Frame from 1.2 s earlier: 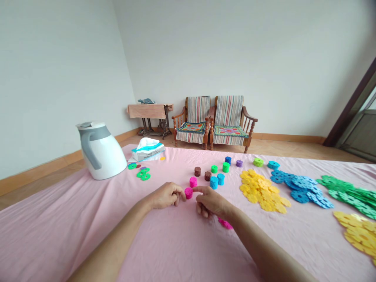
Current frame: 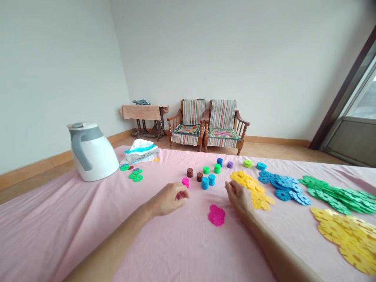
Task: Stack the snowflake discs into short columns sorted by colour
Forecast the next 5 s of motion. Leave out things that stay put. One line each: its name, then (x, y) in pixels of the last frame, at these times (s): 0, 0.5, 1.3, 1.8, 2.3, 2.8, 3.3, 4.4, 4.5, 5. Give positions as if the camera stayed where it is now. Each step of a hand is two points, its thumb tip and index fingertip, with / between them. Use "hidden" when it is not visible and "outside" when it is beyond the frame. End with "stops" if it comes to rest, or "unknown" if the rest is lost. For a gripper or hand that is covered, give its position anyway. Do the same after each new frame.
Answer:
pink snowflake disc: hidden hidden hidden hidden hidden (216, 215) (214, 219) (180, 190) stops
left hand: (183, 198)/(188, 200) (187, 186)/(188, 179) (187, 187)/(188, 183) (187, 187)/(188, 184) (203, 199)/(204, 197) (221, 231)/(224, 215) (217, 228)/(219, 220) (181, 195)/(184, 188) (182, 193)/(184, 186) (212, 214)/(219, 210)

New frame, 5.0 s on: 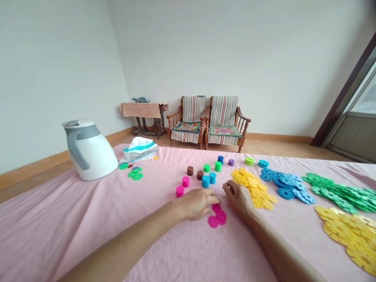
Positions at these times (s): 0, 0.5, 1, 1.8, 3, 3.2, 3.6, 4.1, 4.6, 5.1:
pink snowflake disc: (216, 208) (215, 208) (202, 200) (180, 188) (180, 188) (180, 188) hidden hidden hidden hidden
pink snowflake disc: (221, 215) (221, 215) (221, 215) (221, 215) (218, 216) (213, 203) (183, 182) (180, 187) stops
left hand: (212, 214)/(220, 210) (214, 217)/(220, 209) (197, 206)/(204, 200) (179, 192)/(183, 189) (223, 227)/(223, 220) (214, 210)/(215, 202) (185, 188)/(187, 181) (183, 193)/(186, 186) (182, 192)/(184, 185) (217, 242)/(216, 223)

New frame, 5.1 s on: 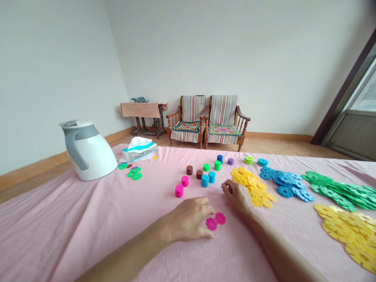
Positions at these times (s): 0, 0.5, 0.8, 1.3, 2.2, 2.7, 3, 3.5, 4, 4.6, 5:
pink snowflake disc: (211, 224) (209, 228) (203, 228) (202, 220) (185, 177) stops
pink snowflake disc: (220, 219) (220, 219) (220, 219) (220, 219) (220, 219) (220, 219) (220, 218) (203, 193) (179, 185) stops
left hand: (216, 241)/(215, 221) (209, 237)/(211, 229) (205, 240)/(207, 224) (200, 225)/(202, 219) (185, 182)/(184, 177) (192, 183)/(195, 181) (223, 230)/(223, 217) (201, 200)/(205, 196) (179, 190)/(180, 186) stops

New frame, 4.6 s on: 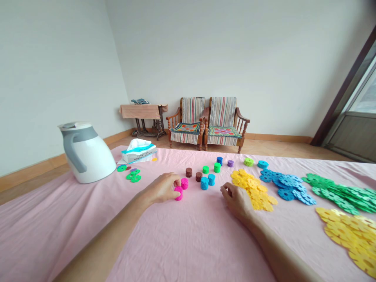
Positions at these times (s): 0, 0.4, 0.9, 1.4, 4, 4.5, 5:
pile of small yellow snowflake discs: (254, 189) (254, 189) (254, 189) (254, 189) (249, 188) (248, 192) (260, 208)
left hand: (178, 194)/(179, 190) (177, 192)/(179, 189) (193, 247)/(189, 261) (195, 245)/(192, 263) unknown
right hand: (223, 188)/(225, 196) (223, 188)/(225, 195) (219, 190)/(222, 199) (216, 192)/(221, 199) (237, 179)/(238, 172) (235, 183)/(236, 176) (252, 220)/(243, 203)

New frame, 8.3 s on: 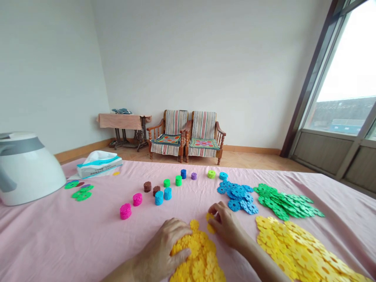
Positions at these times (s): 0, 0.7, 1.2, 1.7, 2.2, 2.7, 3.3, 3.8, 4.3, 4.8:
pile of small yellow snowflake discs: (197, 255) (190, 253) (184, 251) (192, 259) stops
yellow snowflake disc: hidden hidden hidden (187, 227) (185, 199) stops
yellow snowflake disc: hidden hidden hidden hidden (194, 224) (194, 224) (194, 224) (194, 224) (192, 208) (185, 198)
left hand: (189, 252)/(197, 236) (186, 227)/(186, 232) (186, 224)/(184, 232) (183, 220)/(184, 226) (176, 218)/(178, 220) stops
right hand: (214, 221)/(210, 217) (198, 229)/(193, 230) (191, 240)/(185, 229) (194, 228)/(189, 231) (190, 198)/(187, 199) (186, 197)/(187, 198) (186, 200)/(184, 197) (205, 226)/(190, 223) (196, 213)/(192, 207) (188, 201)/(186, 197)

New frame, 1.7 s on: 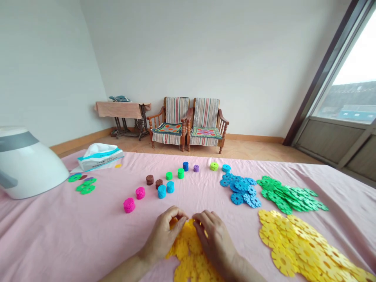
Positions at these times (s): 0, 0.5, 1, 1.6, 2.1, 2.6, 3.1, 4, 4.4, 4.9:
yellow snowflake disc: (190, 223) (188, 193) (184, 191) (186, 191) (186, 192) (186, 192) (186, 192) (177, 214) (147, 221) (147, 220)
yellow snowflake disc: hidden (196, 218) (196, 218) (196, 218) (197, 218) (195, 201) (187, 190) (178, 212) (148, 218) (148, 217)
left hand: (186, 216)/(187, 222) (178, 214)/(181, 214) (176, 214)/(179, 216) (176, 213)/(179, 214) (176, 212)/(180, 213) (176, 212)/(180, 213) (176, 213)/(179, 214) (176, 210)/(176, 214) (150, 212)/(147, 216) (149, 223)/(152, 213)
right hand: (197, 223)/(192, 225) (193, 191)/(189, 192) (189, 189)/(189, 190) (188, 193)/(186, 190) (208, 221)/(193, 218) (198, 206)/(195, 201) (190, 194)/(188, 190) (179, 219)/(177, 211) (210, 206)/(209, 198) (218, 203)/(216, 197)

